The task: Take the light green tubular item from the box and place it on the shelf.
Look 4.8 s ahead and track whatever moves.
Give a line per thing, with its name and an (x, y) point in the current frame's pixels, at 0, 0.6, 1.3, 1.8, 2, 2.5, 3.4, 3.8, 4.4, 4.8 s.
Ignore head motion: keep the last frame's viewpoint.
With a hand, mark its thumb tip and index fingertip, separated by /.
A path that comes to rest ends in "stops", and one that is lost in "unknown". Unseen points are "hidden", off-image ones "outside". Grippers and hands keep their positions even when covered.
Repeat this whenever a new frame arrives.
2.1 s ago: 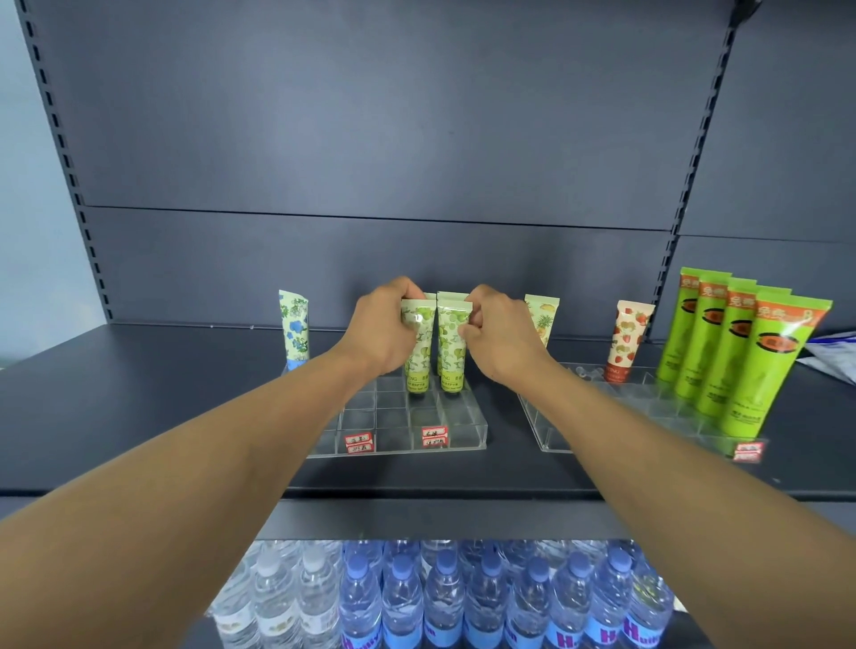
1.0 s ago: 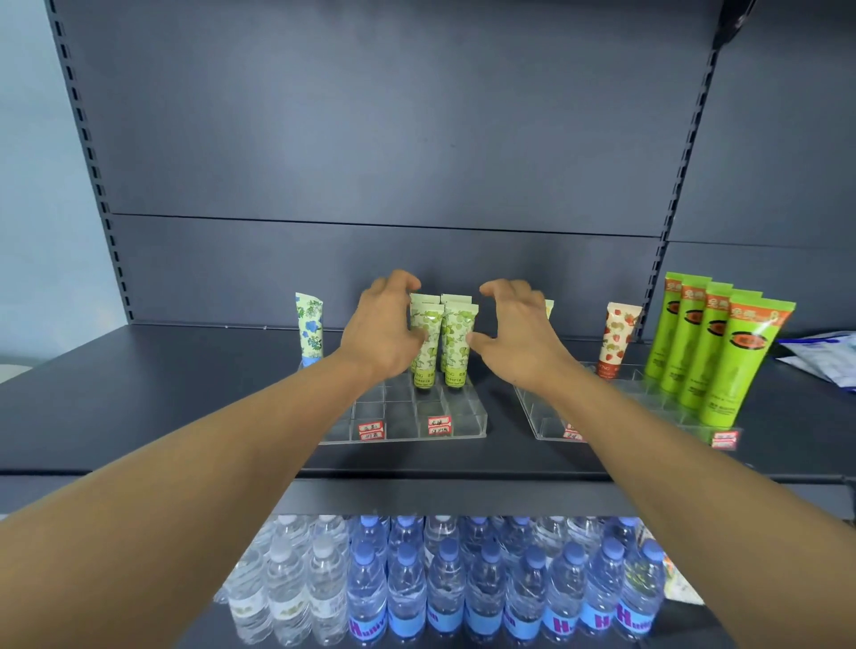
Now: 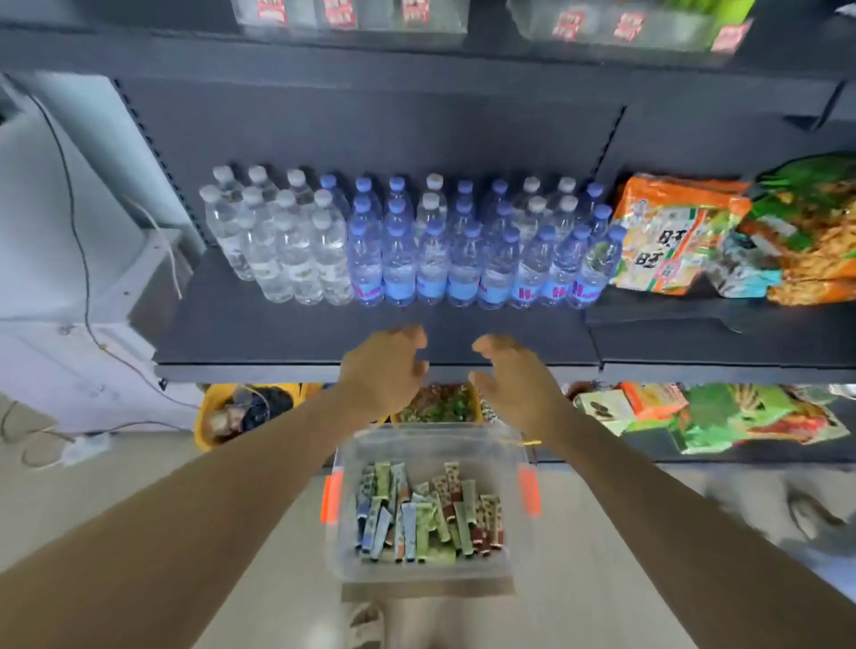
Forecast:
light green tube: (383, 479) (383, 479) (390, 467) (397, 454) (391, 422) (363, 218) outside outside outside outside
light green tube: (424, 530) (424, 530) (423, 529) (439, 479) (446, 439) (470, 232) outside outside outside outside
left hand: (420, 356)/(418, 341) (384, 515)/(381, 501) (385, 480)/(380, 461) (402, 458)/(393, 453) (396, 420)/(384, 420) (359, 222)/(353, 203) outside outside outside outside
right hand: (471, 369)/(476, 344) (455, 515)/(456, 501) (419, 522)/(426, 502) (433, 476)/(436, 465) (438, 434)/(445, 417) (466, 221)/(481, 215) outside outside outside outside

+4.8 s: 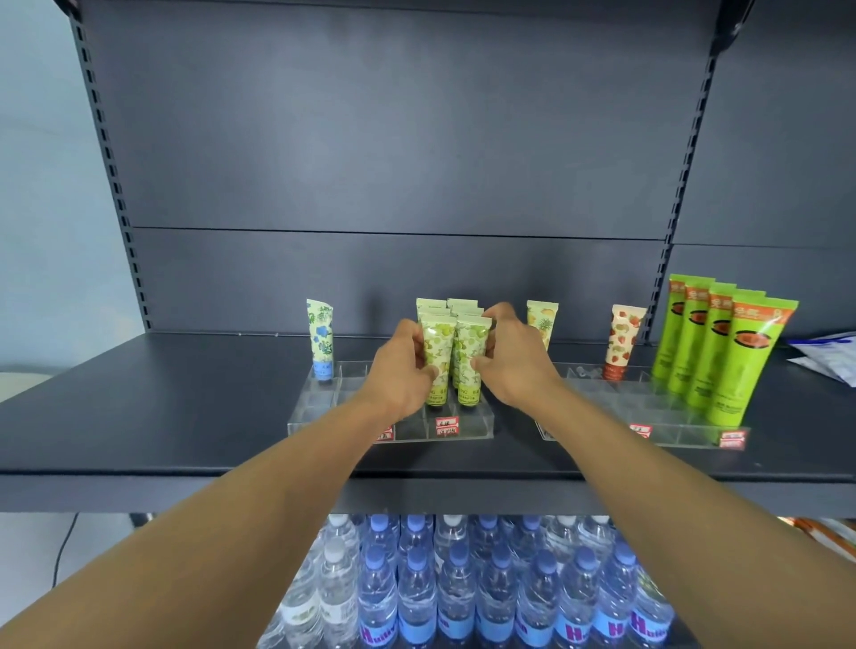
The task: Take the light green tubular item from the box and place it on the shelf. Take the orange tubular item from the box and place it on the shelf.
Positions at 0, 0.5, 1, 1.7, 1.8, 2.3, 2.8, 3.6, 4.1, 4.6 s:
orange and pale blue tube: outside outside outside outside outside outside outside outside outside (317, 468)
orange and pale blue tube: outside outside outside outside outside outside outside outside (501, 596) (499, 414)
left hand: (436, 365)/(430, 338) (424, 367)/(413, 343) (413, 597)/(418, 570) outside outside outside outside outside (274, 584)/(277, 571) (311, 427)/(319, 411)
right hand: (477, 356)/(485, 311) (494, 367)/(502, 318) (487, 599)/(481, 563) outside outside outside outside outside (494, 525)/(514, 498) (492, 378)/(506, 365)

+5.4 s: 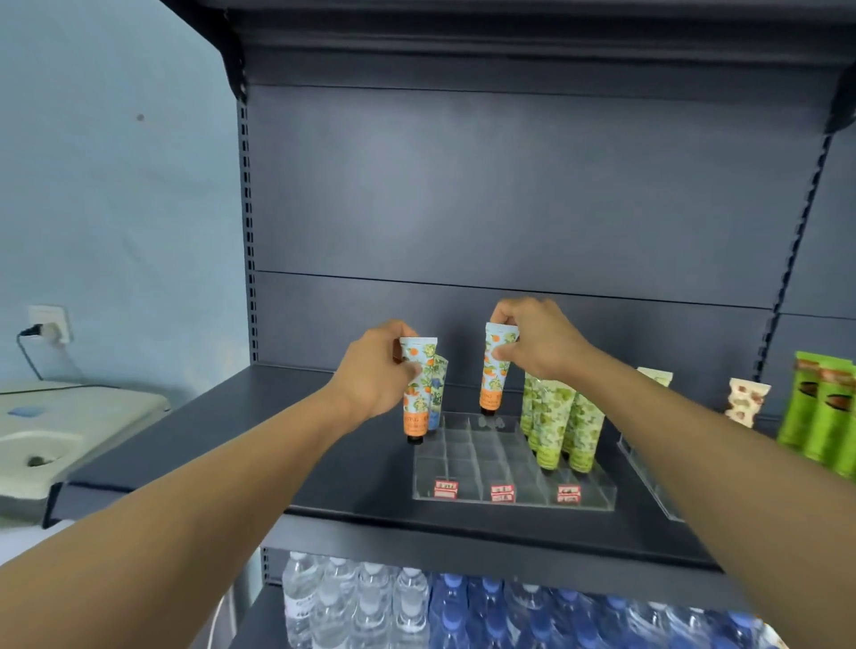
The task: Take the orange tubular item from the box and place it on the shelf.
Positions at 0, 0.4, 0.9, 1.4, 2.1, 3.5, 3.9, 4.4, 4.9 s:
orange and pale blue tube: (417, 387) (405, 387) (409, 383) (477, 380) (516, 380) (509, 394) (507, 395) (515, 399) (515, 399)
orange and pale blue tube: (496, 367) (483, 381) (482, 394) (489, 393) (489, 393) (484, 392) (484, 392) (489, 397) (489, 397)
left hand: (412, 365)/(418, 356) (402, 366)/(408, 357) (410, 362)/(412, 350) (477, 362)/(466, 342) (467, 370)/(475, 342) (473, 364)/(483, 359) (472, 364)/(482, 358) (478, 352)/(485, 327) (533, 558)/(527, 522)
right hand: (498, 352)/(495, 338) (488, 360)/(480, 350) (493, 367)/(479, 362) (501, 342)/(490, 327) (531, 341)/(524, 337) (525, 358)/(518, 351) (524, 362)/(518, 353) (545, 350)/(529, 308) (598, 557)/(584, 486)

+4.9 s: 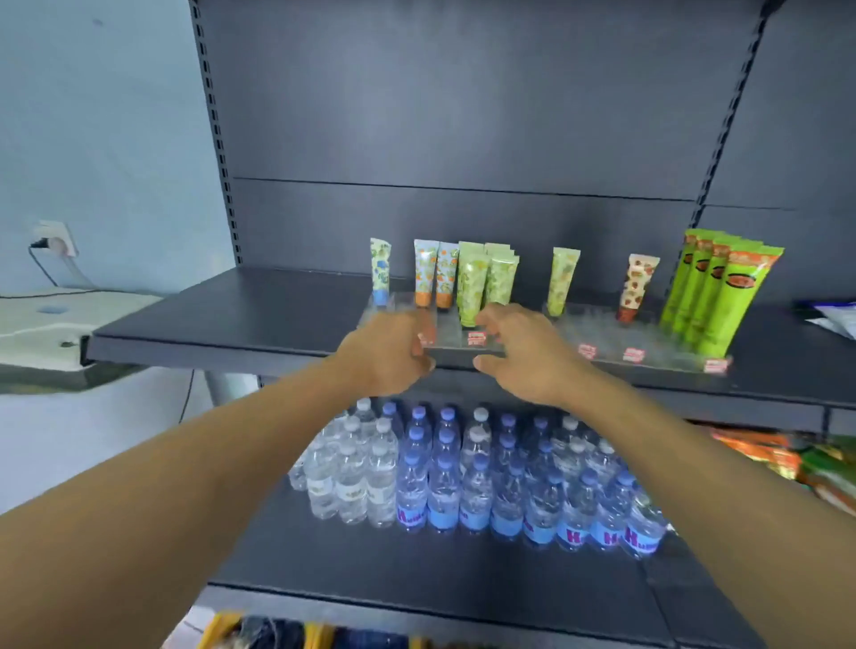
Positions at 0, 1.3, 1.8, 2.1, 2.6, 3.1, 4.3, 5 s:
orange and pale blue tube: hidden outside outside outside outside (381, 512) (390, 255) (400, 258)
orange and pale blue tube: hidden outside outside outside outside (491, 505) (445, 260) (445, 279)
left hand: (427, 361)/(429, 342) outside outside outside outside (379, 496)/(376, 483) (392, 239)/(395, 228) (403, 242)/(409, 234)
right hand: (472, 358)/(473, 317) outside outside outside outside (499, 467)/(504, 471) (455, 231)/(447, 231) (454, 247)/(444, 246)

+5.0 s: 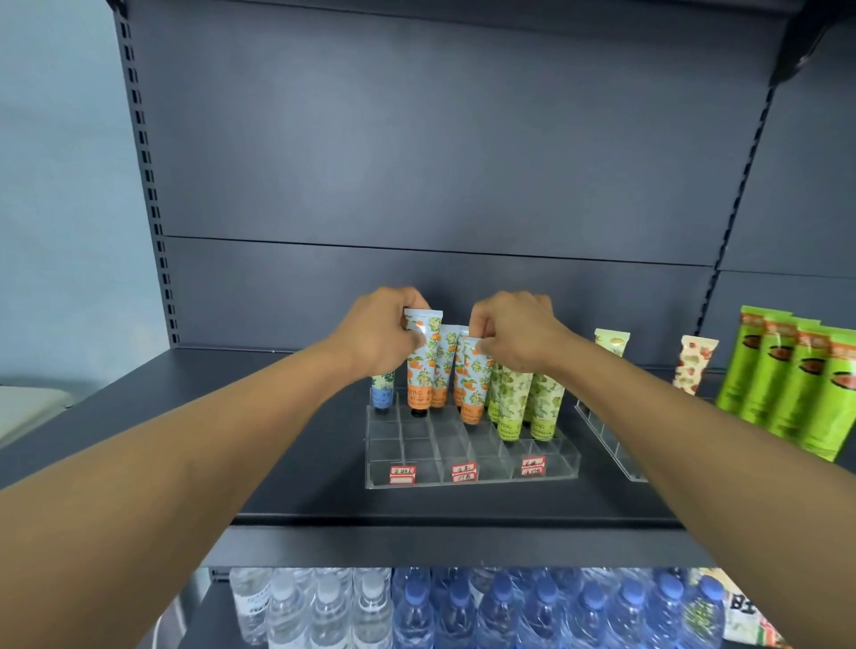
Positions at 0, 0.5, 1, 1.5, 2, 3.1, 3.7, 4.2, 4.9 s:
orange and pale blue tube: (421, 360) (441, 361) (446, 380) (447, 381) (446, 372) stops
left hand: (421, 335)/(430, 326) (437, 336)/(447, 330) (440, 353)/(453, 348) (437, 348)/(446, 326) (488, 476)/(488, 464) outside outside outside outside
right hand: (484, 338)/(471, 337) (484, 331)/(478, 311) (499, 317)/(496, 309) (503, 328)/(505, 299) (552, 494)/(542, 453) outside outside outside outside

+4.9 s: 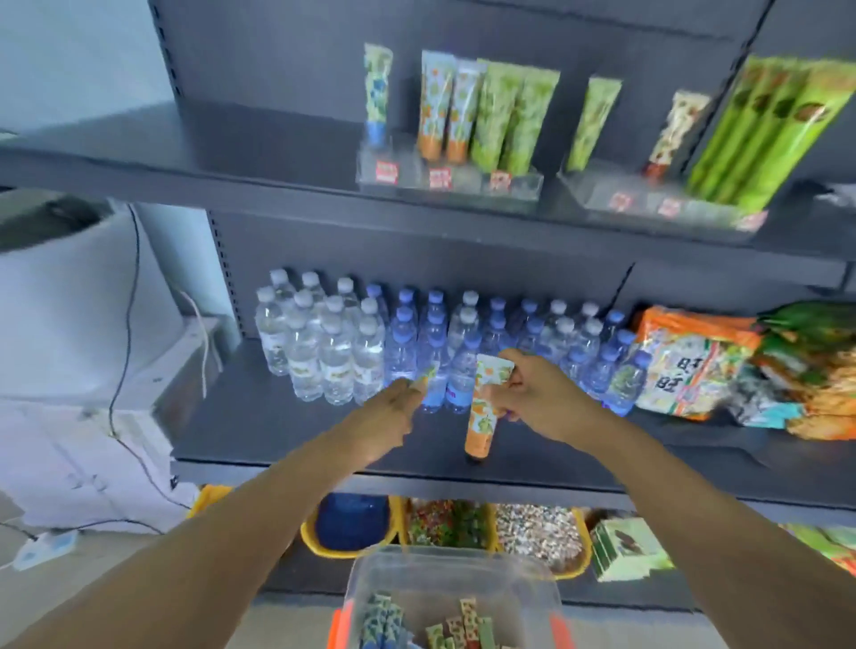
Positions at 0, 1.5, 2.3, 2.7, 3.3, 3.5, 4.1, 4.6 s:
orange and pale blue tube: (423, 383) (414, 77) (434, 102) (436, 120) stops
orange and pale blue tube: (486, 405) (468, 99) (465, 115) (466, 115) (467, 126) stops
left hand: (425, 386)/(427, 399) (410, 61)/(415, 33) (432, 83)/(440, 61) (432, 107)/(442, 82) (433, 111)/(443, 80) (432, 111)/(442, 78) (429, 92)/(425, 49) (451, 215)/(449, 209)
right hand: (476, 388)/(485, 369) (471, 62)/(465, 51) (473, 83)/(473, 54) (481, 82)/(481, 50) (466, 102)/(473, 73) (467, 102)/(472, 70) (469, 84)/(476, 34) (491, 214)/(494, 195)

